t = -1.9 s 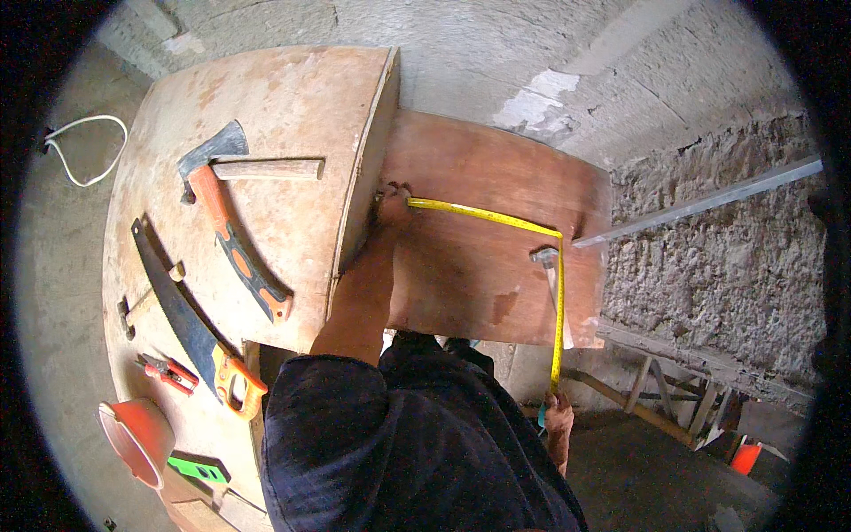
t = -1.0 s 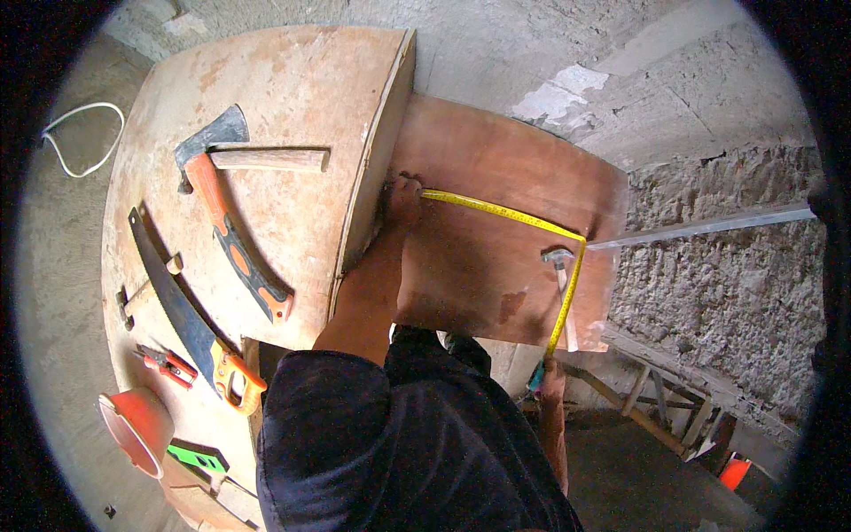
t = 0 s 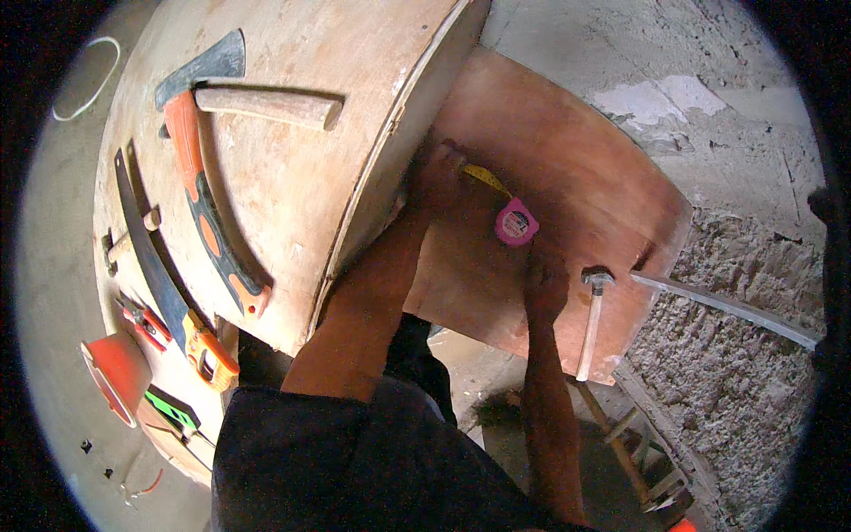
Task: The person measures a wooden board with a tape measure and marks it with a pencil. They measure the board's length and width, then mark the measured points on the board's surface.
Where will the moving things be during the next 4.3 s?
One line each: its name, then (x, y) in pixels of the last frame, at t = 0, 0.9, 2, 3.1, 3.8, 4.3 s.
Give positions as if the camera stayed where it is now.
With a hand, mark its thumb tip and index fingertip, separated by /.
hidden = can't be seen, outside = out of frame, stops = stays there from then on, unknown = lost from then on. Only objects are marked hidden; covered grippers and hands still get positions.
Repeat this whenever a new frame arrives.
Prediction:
pink and teal tape measure with yellow blade: (515, 222) (525, 215) (537, 210) stops
right hand: (535, 261)/(550, 251) (483, 251)/(476, 244) (482, 179)/(492, 172) (476, 174)/(488, 169) stops

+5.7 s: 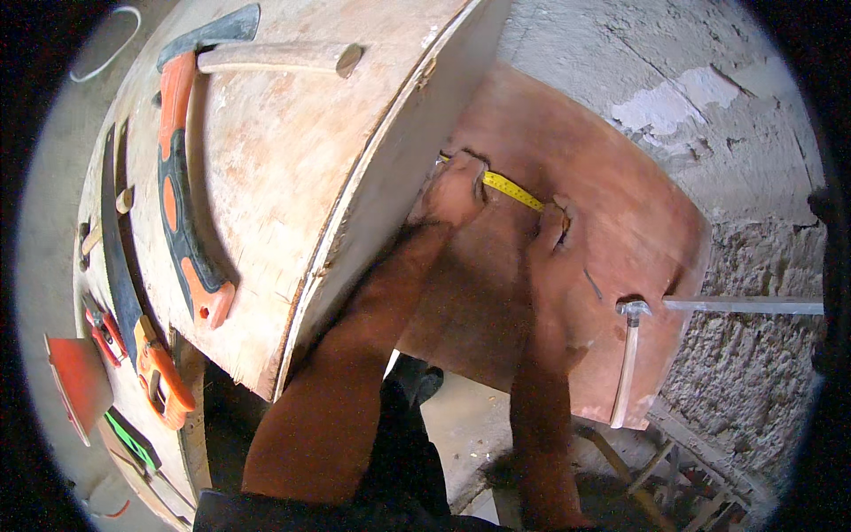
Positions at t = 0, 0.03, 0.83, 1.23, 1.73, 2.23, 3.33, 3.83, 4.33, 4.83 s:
pink and teal tape measure with yellow blade: (535, 203) (537, 205) (517, 206) (515, 203) (541, 282) (602, 313) (597, 246) (566, 233) (595, 258) (596, 248)
short orange pencil: hidden hidden (543, 202) hidden hidden hidden (648, 260) (612, 239) (641, 271) (644, 263)
left hand: (481, 191)/(476, 168) (481, 190)/(477, 167) (474, 186)/(473, 174) (472, 186)/(474, 168) (528, 310)/(525, 296) (555, 357)/(551, 342) (544, 228)/(547, 212) (509, 211)/(516, 195) (549, 240)/(559, 230) (550, 228)/(561, 217)
right hand: (543, 210)/(548, 198) (546, 210)/(554, 197) (527, 224)/(539, 204) (530, 217)/(541, 195) (551, 301)/(550, 296) (621, 330)/(618, 329) (635, 279)/(638, 264) (595, 258)/(608, 240) (625, 287)/(632, 270) (629, 279)/(637, 260)

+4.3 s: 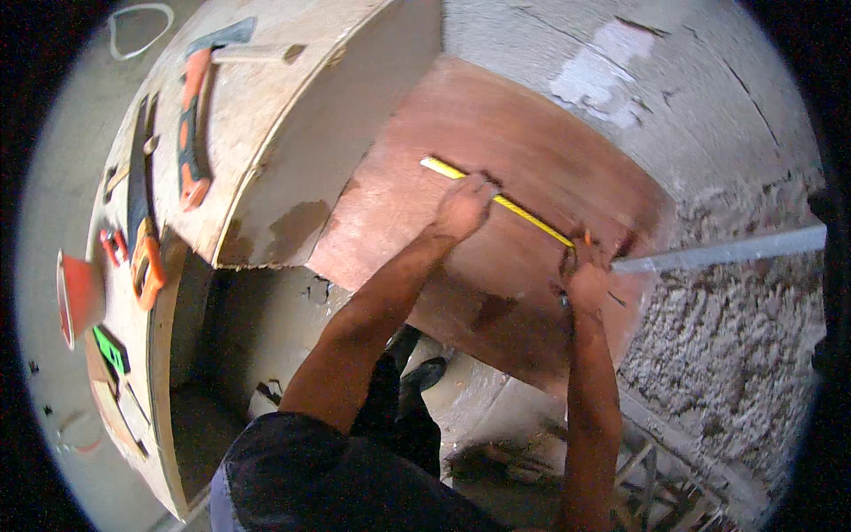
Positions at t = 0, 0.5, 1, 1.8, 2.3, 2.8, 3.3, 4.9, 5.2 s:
pink and teal tape measure with yellow blade: (535, 221) (536, 211) (538, 211) (542, 210) (546, 215) (546, 214) (596, 265) stops
short orange pencil: (588, 237) (591, 229) (602, 235) (605, 234) (604, 233) (615, 232) (565, 236) (536, 206) (538, 206)
left hand: (485, 201)/(495, 191) (487, 191)/(496, 179) (487, 191)/(499, 177) (491, 191)/(500, 180) (484, 187)/(495, 178) (485, 185)/(495, 177) (494, 187)/(499, 178) stops
right hand: (571, 252)/(579, 237) (576, 245)/(584, 227) (585, 253)/(594, 233) (585, 257)/(597, 234) (583, 262)/(597, 237) (585, 249)/(604, 227) (546, 238)/(556, 228) (527, 204)/(531, 197) (529, 205)/(531, 198)

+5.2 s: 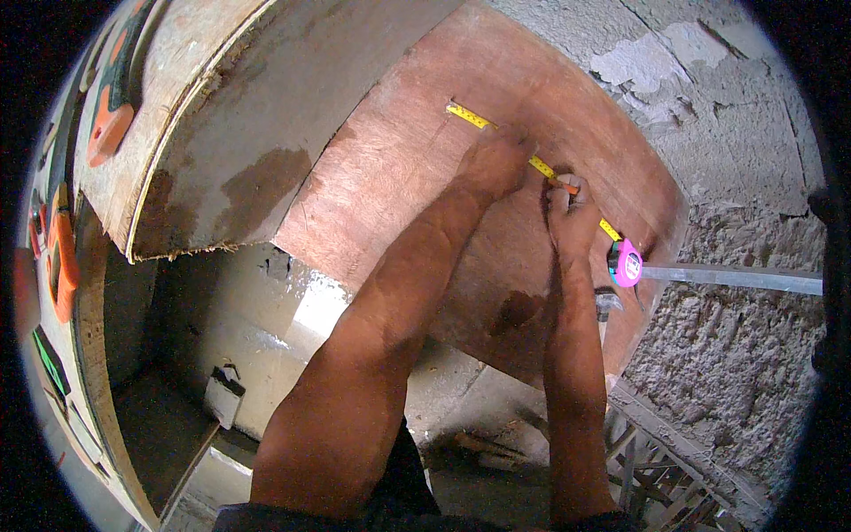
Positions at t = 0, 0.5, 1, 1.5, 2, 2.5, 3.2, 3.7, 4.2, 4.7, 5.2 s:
pink and teal tape measure with yellow blade: (624, 263) (624, 263) (623, 263) (624, 263) (582, 204) (584, 200) (493, 228) (510, 239) (508, 173) (511, 172) (497, 168)
short orange pencil: (569, 189) (568, 188) (569, 187) (570, 187) (630, 219) (626, 237) (519, 255) (518, 305) (516, 341) (526, 383) (523, 389)
left hand: (524, 157)/(523, 145) (520, 158)/(522, 143) (519, 160)/(525, 138) (519, 162)/(526, 140) (521, 157)/(526, 144) (520, 166)/(539, 143) (528, 297)/(541, 273) (435, 265)/(435, 261) (474, 149)/(456, 149) (476, 148)/(466, 138) (459, 140)/(445, 132)
right hand: (559, 187)/(561, 179) (562, 188)/(563, 181) (563, 186)/(562, 180) (564, 185)/(562, 180) (616, 215)/(621, 205) (613, 233)/(613, 218) (502, 271)/(506, 270) (538, 236)/(517, 238) (512, 329)/(505, 327) (519, 373)/(511, 371) (517, 383)/(508, 379)

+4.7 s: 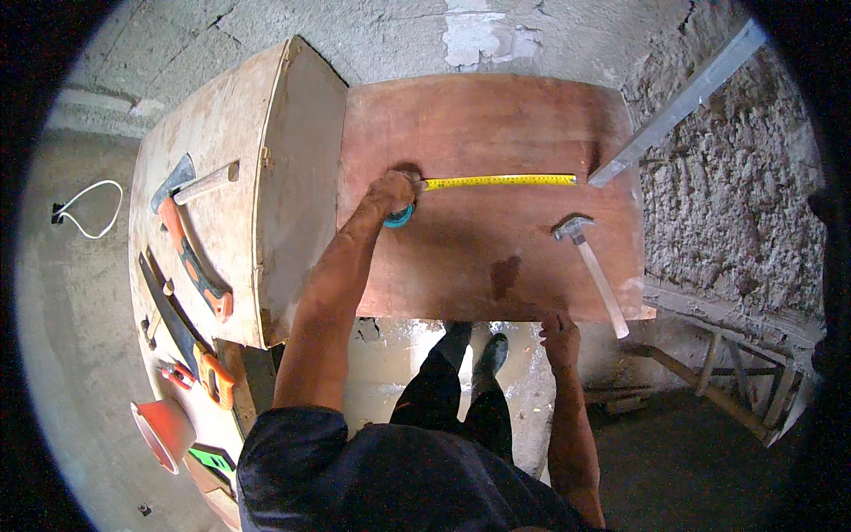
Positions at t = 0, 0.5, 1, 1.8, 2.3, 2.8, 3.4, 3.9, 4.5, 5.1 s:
short orange pencil: (560, 322) (562, 328) (561, 322) (559, 310) (555, 298) (581, 191) hidden hidden hidden hidden
left hand: (423, 185)/(416, 181) (410, 188)/(401, 188) (409, 187)/(403, 189) (408, 189)/(399, 191) (409, 190)/(400, 191) (407, 193)/(396, 197) (410, 193)/(395, 195) (411, 194)/(400, 195) (413, 196)/(402, 199) (408, 194)/(410, 198)
right hand: (548, 317)/(545, 318) (554, 326)/(546, 325) (549, 315)/(545, 319) (546, 307)/(548, 304) (544, 291)/(546, 287) (574, 190)/(577, 187) (568, 194)/(571, 188) (567, 193)/(568, 180) stops

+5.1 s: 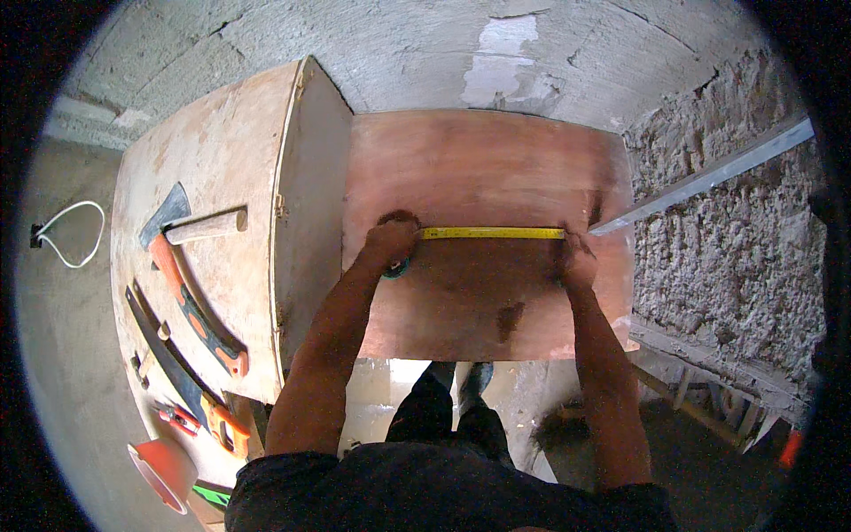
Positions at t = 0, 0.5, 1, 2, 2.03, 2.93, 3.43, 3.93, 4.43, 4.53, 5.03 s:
pink and teal tape measure with yellow blade: (459, 233) (457, 234) (460, 232) (457, 228) (459, 228) (453, 311) (456, 358) (587, 369) (616, 368) (606, 366) (538, 368)
left hand: (412, 234)/(412, 236) (416, 238)/(411, 237) (414, 239)/(410, 235) (419, 233)/(416, 234) (419, 234)/(417, 234) (440, 355)/(435, 350) (472, 384)/(480, 386) (585, 388)/(588, 397) (582, 410)/(574, 417) (569, 409)/(565, 416) (474, 414)/(474, 405)
right hand: (565, 239)/(567, 223) (567, 237)/(562, 222) (563, 240)/(564, 225) (582, 298)/(586, 293) (577, 317)/(584, 313) (586, 392)/(585, 381) (610, 384)/(604, 373) (610, 393)/(606, 388) (603, 381)/(593, 381) (596, 379)/(587, 378) (557, 364)/(547, 376)

